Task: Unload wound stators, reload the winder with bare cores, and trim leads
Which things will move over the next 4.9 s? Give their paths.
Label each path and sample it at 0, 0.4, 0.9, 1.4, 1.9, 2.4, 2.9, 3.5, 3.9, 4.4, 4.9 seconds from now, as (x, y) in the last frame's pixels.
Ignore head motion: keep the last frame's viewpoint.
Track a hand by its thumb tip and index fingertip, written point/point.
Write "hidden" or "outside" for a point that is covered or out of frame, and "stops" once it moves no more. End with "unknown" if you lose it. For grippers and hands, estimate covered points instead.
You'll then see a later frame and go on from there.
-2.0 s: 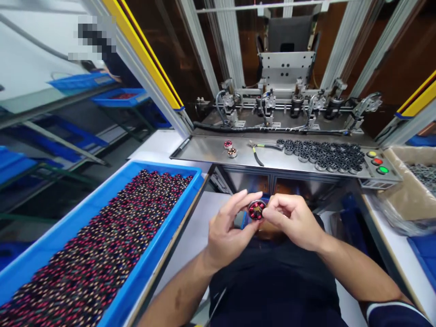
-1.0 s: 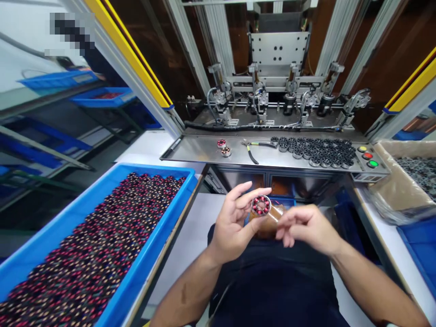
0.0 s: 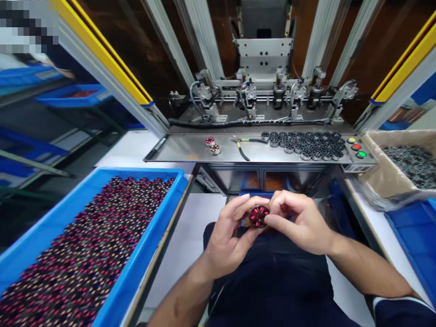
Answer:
wound stator with red coils: (258, 216) (256, 212) (250, 210) (253, 217) (257, 222) (258, 226) (261, 226) (263, 223) (262, 220) (258, 220) (252, 224)
left hand: (257, 228)/(246, 197) (259, 226)/(254, 199) (264, 220)/(254, 198) (264, 225)/(256, 204) (267, 232)/(263, 208) (270, 238)/(263, 215) (274, 241)/(268, 213) (253, 228)/(261, 210) (252, 220)/(261, 208) (250, 218)/(258, 207) (240, 230)/(253, 210)
right hand: (262, 221)/(275, 221) (273, 211)/(280, 221) (267, 213)/(273, 220) (269, 205)/(267, 211) (265, 213)/(268, 219) (271, 214)/(277, 224) (271, 218)/(276, 228) (269, 215)/(271, 220) (265, 214)/(268, 220) stops

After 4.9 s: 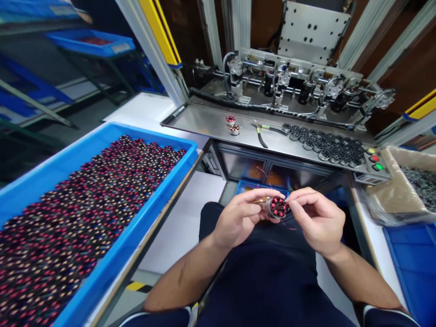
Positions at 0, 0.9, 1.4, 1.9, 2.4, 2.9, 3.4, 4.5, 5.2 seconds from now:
wound stator with red coils: (277, 208) (275, 199) (275, 203) (282, 208) (286, 207) (302, 216) (301, 212) (293, 206) (288, 208)
left hand: (268, 210)/(280, 195) (285, 212)/(277, 189) (285, 214)/(278, 191) (289, 220)/(285, 195) (295, 220)/(293, 194) (308, 231)/(307, 201) (308, 229)/(301, 199) (298, 223)/(296, 193) (288, 222)/(293, 197)
right hand: (290, 202)/(292, 209) (300, 213)/(299, 200) (294, 203)/(291, 211) (300, 211)/(299, 204) (298, 222)/(303, 217) (308, 237)/(304, 228) (320, 220)/(316, 220) (299, 197)/(293, 212) (295, 198)/(291, 212)

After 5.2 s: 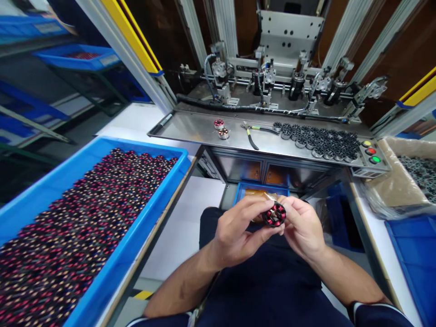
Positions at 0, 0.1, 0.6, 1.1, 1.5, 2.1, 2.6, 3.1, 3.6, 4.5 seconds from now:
wound stator with red coils: (275, 215) (275, 216) (275, 215) (283, 208) (287, 222) (285, 214) (284, 214) (285, 217) (286, 225) (291, 214)
left hand: (276, 230)/(276, 204) (275, 229)/(279, 206) (276, 248)/(272, 197) (283, 232)/(279, 200) (283, 219)/(293, 221) (288, 226)/(287, 215) (269, 197)/(295, 232) (277, 227)/(269, 199) (282, 224)/(298, 223) (289, 228)/(280, 201)
right hand: (281, 204)/(280, 217) (284, 204)/(282, 217) (291, 217)/(286, 219) (299, 209)/(296, 216) (305, 225)/(298, 226) (299, 221)/(296, 220) (302, 216)/(297, 220) (309, 208)/(306, 220) (307, 225)/(302, 231) (309, 204)/(308, 216)

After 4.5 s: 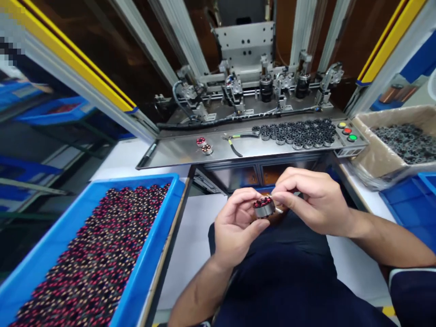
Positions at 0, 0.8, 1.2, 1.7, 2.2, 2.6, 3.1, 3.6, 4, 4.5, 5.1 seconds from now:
wound stator with red coils: (264, 207) (258, 197) (267, 204) (260, 204) (264, 214) (256, 217) (216, 215) (200, 211) (210, 209) (238, 198) (239, 205)
cutting pliers with green-black handles: (234, 143) (234, 143) (234, 143) (234, 143) (234, 143) (234, 143) (234, 143) (235, 141) (255, 136) (280, 220) (272, 226)
left hand: (268, 220)/(255, 198) (260, 214)/(252, 199) (270, 222)/(260, 190) (262, 212)/(261, 194) (267, 225)/(266, 203) (257, 225)/(265, 207) (222, 224)/(214, 208) (199, 216)/(197, 205) (208, 210)/(206, 202) (244, 206)/(236, 189) (246, 212)/(239, 194)
right hand: (274, 195)/(277, 205) (280, 193)/(259, 209) (266, 211)/(264, 194) (268, 214)/(272, 212) (274, 211)/(285, 219) (264, 222)/(274, 223) (233, 152)/(235, 136) (238, 151)/(237, 140) (255, 138)/(247, 138) (282, 235)/(268, 208) (278, 236)/(259, 212)

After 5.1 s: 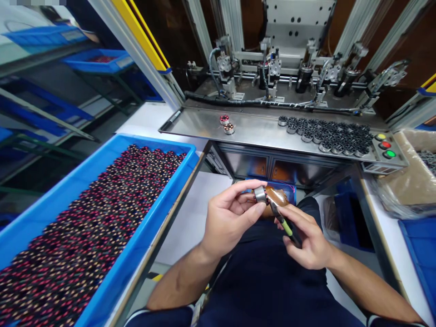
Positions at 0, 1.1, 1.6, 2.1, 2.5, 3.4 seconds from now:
wound stator with red coils: (260, 195) (258, 205) (260, 207) (258, 205) stops
cutting pliers with green-black handles: (285, 225) (282, 227) (283, 227) (289, 214) (302, 228) (288, 234)
left hand: (266, 204)/(264, 184) (258, 207)/(262, 199) (259, 215)/(263, 207) (260, 218)/(259, 205) (259, 216)/(261, 202) (254, 213)/(251, 204)
right hand: (286, 237)/(275, 208) (287, 236)/(274, 209) (286, 240)/(274, 207) (290, 227)/(282, 197) (306, 248)/(292, 211) (301, 263)/(281, 219)

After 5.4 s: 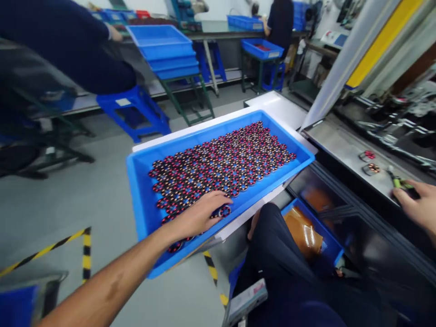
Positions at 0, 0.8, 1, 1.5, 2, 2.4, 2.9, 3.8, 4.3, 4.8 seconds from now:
cutting pliers with green-black handles: (399, 183) (403, 189) (404, 189) (403, 187) outside stops
wound stator with red coils: (368, 156) (368, 156) (366, 158) (413, 193) outside outside outside outside outside outside
left hand: (220, 215)/(232, 205) (380, 161)/(378, 154) (383, 159)/(379, 154) (433, 214)/(434, 163) unknown
right hand: (391, 187)/(397, 183) (393, 193)/(398, 192) (398, 193)/(396, 189) (400, 192)/(397, 189) (421, 281)/(433, 250) unknown

